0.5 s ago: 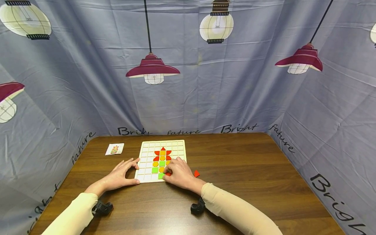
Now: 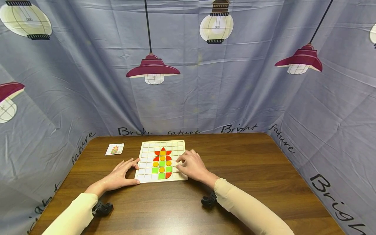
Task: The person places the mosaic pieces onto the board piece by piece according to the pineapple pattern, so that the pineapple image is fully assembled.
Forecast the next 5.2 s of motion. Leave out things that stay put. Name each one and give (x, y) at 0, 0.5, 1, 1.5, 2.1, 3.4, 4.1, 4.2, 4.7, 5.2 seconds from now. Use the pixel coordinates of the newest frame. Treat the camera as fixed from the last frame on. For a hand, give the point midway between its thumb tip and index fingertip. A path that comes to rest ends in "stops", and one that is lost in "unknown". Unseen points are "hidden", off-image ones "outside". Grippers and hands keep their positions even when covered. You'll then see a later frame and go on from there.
right hand: (180, 165) (200, 165) (199, 176) (200, 174) stops

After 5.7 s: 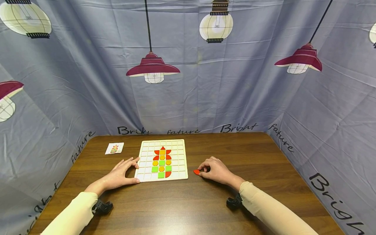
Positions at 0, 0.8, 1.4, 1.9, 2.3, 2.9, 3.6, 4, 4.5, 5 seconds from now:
red quarter-circle mosaic piece: (197, 172) (197, 172) (196, 172) (194, 170) (188, 167) (170, 169) (156, 174) stops
right hand: (203, 174) (203, 174) (203, 174) (201, 172) (194, 169) (177, 171) (162, 176) (161, 177) stops

